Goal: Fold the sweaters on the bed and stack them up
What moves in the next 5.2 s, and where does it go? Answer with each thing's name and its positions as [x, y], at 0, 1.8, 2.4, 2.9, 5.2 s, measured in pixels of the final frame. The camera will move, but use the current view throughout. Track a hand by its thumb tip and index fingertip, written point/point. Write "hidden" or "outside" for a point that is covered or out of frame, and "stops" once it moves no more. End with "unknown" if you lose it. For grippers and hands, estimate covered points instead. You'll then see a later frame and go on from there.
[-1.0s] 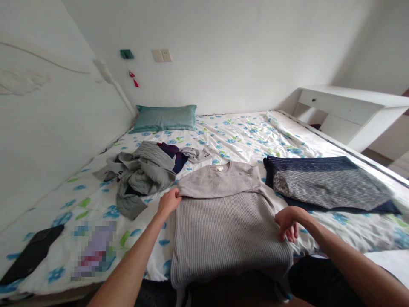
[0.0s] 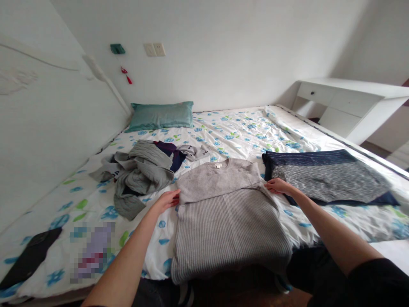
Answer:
left hand: [185, 190]/[179, 194] [185, 232]/[183, 229] [180, 250]/[183, 242] [174, 303]/[172, 289] [186, 173]/[183, 174]
right hand: [261, 187]/[269, 189] [267, 198]/[267, 197] [291, 231]/[283, 224] [302, 250]/[302, 241] [242, 165]/[244, 163]

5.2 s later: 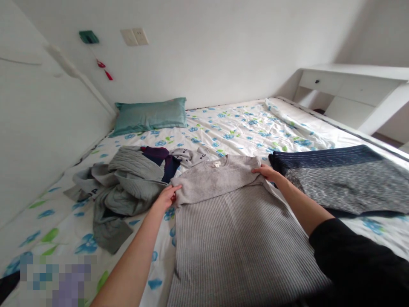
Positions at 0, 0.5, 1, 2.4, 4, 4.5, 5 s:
light gray ribbed sweater: [231, 223] [233, 211] [233, 219] [232, 220] [235, 214] [234, 208] [229, 210]
left hand: [183, 183]/[180, 184] [183, 178]/[179, 176] [195, 212]/[182, 218] unknown
right hand: [251, 170]/[253, 167] [256, 167]/[260, 163] [278, 212]/[284, 212] [289, 218]/[296, 219] [257, 163]/[262, 161] [255, 139]/[259, 138] [280, 203]/[277, 200]

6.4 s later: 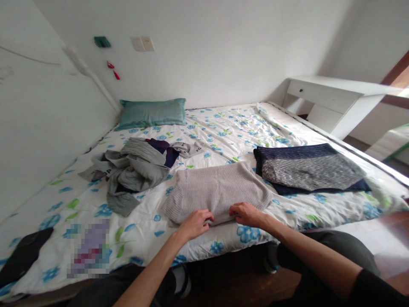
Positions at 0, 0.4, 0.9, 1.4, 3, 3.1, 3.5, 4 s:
left hand: [206, 224]/[214, 223] [200, 214]/[203, 214] [196, 199]/[197, 189] [190, 188]/[189, 179] [185, 178]/[182, 180] [185, 179]/[181, 181] [183, 181]/[179, 185] [175, 202]/[171, 199]
right hand: [238, 219]/[230, 218] [240, 206]/[239, 206] [247, 189]/[247, 179] [245, 171]/[245, 167] [246, 167]/[249, 169] [247, 169]/[250, 170] [246, 170]/[249, 172] [251, 189]/[256, 190]

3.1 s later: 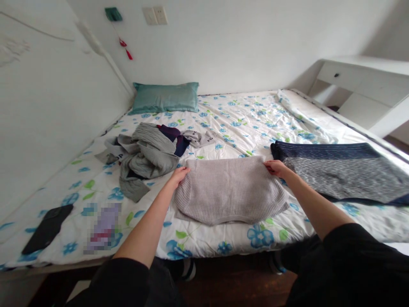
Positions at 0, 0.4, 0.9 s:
left hand: [193, 168]/[189, 170] [191, 170]/[187, 174] [183, 192]/[179, 188]
right hand: [261, 163]/[264, 164] [260, 164]/[264, 166] [266, 186]/[271, 187]

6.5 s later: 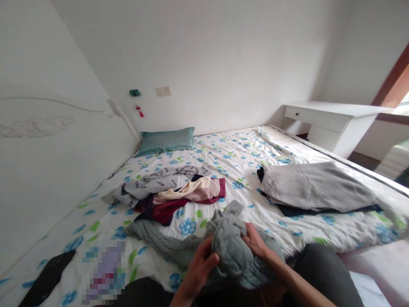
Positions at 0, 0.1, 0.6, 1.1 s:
gray-green cable-knit sweater: [233, 247] [230, 235] [235, 209] [235, 230]
left hand: [218, 257]/[223, 240] [215, 245]/[211, 222] [177, 185]/[179, 186] [201, 236]/[204, 225]

